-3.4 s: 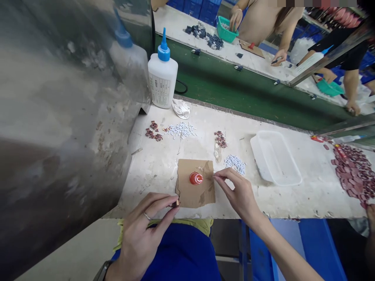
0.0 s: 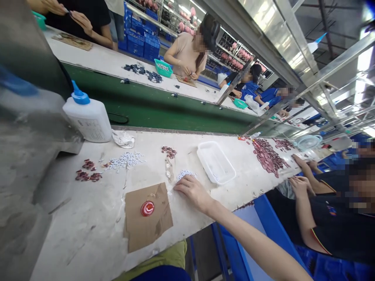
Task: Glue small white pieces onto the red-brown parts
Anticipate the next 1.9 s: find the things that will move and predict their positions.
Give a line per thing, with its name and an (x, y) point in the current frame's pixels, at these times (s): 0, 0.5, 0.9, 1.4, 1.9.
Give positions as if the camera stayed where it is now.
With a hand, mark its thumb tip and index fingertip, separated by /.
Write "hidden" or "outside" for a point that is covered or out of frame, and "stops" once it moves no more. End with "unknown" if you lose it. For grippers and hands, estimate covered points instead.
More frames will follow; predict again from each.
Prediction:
small white piece: hidden hidden hidden (172, 190) (151, 209)
right hand: (176, 191)/(174, 190) (176, 189)/(174, 191) (179, 188)/(177, 188) (174, 189)/(174, 191) (157, 209)/(151, 212)

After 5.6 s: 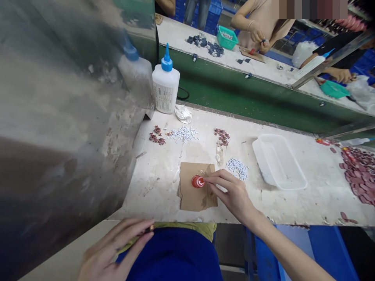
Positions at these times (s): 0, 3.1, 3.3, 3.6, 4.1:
red-brown part: hidden hidden (158, 234) (173, 209) (193, 206)
small white piece: hidden (206, 182) (204, 180) (203, 180) (200, 204)
right hand: (210, 183)/(203, 182) (212, 183)/(208, 184) (210, 183)/(205, 183) (211, 183)/(204, 184) (206, 206)/(202, 206)

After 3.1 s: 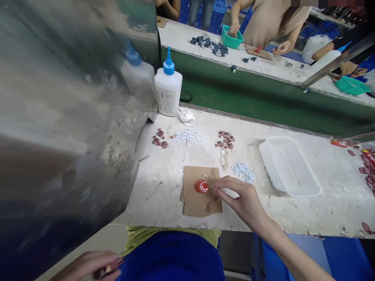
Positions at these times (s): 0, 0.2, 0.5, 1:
red-brown part: hidden (159, 241) (175, 216) (196, 213)
small white piece: (210, 187) (207, 185) (207, 185) (203, 212)
right hand: (216, 188)/(211, 189) (214, 188)/(208, 188) (215, 188)/(208, 189) (209, 214)/(204, 215)

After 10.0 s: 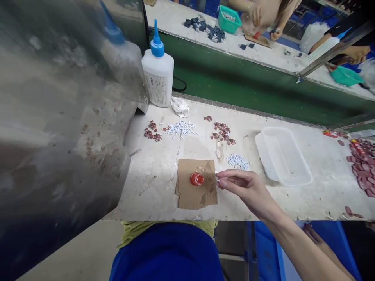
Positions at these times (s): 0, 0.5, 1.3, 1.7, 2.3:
red-brown part: hidden (146, 223) (173, 196) (174, 194) (187, 202)
small white piece: (217, 176) (222, 163) (206, 177) (202, 178) (204, 192)
right hand: (219, 183)/(216, 177) (224, 163)/(225, 165) (211, 178)/(209, 180) (208, 181)/(202, 181) (209, 193)/(204, 192)

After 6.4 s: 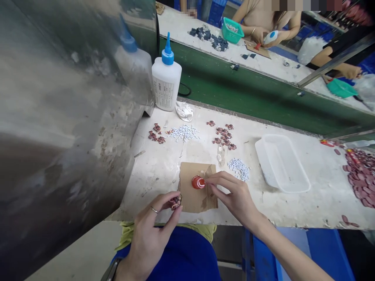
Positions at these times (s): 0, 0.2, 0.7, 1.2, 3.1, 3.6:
red-brown part: (175, 203) (183, 207) (192, 217) (195, 214) hidden hidden
small white piece: (204, 182) (206, 186) (204, 213) (201, 213) hidden hidden
left hand: (177, 206)/(178, 195) (183, 209)/(188, 198) (195, 220)/(198, 214) (196, 218)/(200, 212) unknown
right hand: (211, 184)/(204, 185) (212, 189)/(207, 189) (209, 215)/(206, 217) (210, 221)/(200, 218) (239, 173)/(235, 174) (234, 174)/(228, 175)

